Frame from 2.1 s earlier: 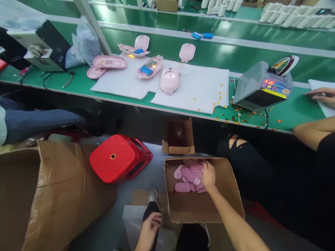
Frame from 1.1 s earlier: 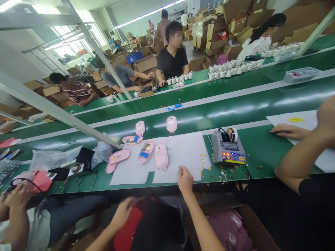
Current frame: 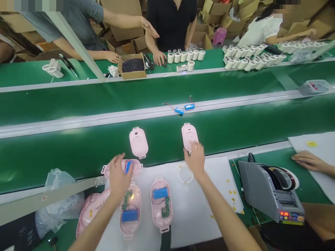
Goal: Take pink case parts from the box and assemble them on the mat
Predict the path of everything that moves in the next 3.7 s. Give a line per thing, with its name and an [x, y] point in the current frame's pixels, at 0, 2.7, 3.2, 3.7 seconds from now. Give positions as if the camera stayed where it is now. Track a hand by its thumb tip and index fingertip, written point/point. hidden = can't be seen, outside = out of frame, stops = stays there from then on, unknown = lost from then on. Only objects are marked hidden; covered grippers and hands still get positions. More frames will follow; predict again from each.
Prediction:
pink case shell with battery and board: [190, 138] hidden hidden [203, 183]
right hand: [185, 154]/[186, 149] [211, 229]/[209, 232] unknown

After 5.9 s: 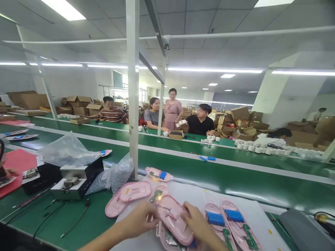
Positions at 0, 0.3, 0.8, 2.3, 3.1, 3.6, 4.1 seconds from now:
pink oval inner cover with wire: [175, 218] [198, 230] [192, 222] hidden hidden [185, 223] [180, 225]
left hand: [155, 223]/[157, 225] [170, 214]/[168, 220] [179, 214]/[181, 216] unknown
right hand: [183, 216]/[183, 215] [206, 225]/[203, 225] [200, 216]/[198, 216] outside outside [196, 220]/[197, 225] [178, 220]/[182, 223]

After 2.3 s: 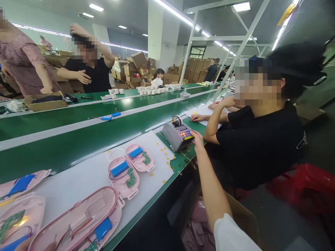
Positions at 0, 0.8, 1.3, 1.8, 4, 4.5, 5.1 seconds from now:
pink case shell with battery and board: [21, 184] [21, 184] [21, 184] [21, 184] hidden hidden [111, 212]
right hand: [192, 130]/[192, 131] [192, 140]/[192, 143] [66, 225]/[74, 225] [57, 236]/[68, 229] unknown

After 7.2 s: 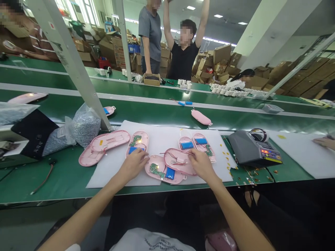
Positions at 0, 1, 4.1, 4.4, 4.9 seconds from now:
pink oval inner cover with wire: [181, 161] [174, 167] [169, 153] [162, 153] [158, 156]
left hand: [148, 156]/[149, 157] [143, 163]/[144, 163] [166, 152]/[157, 155] [158, 155]/[157, 154] [154, 157]/[156, 158]
right hand: [190, 155]/[185, 157] [183, 160]/[181, 161] [253, 159]/[251, 164] [168, 151]/[169, 156] [158, 154]/[160, 156]

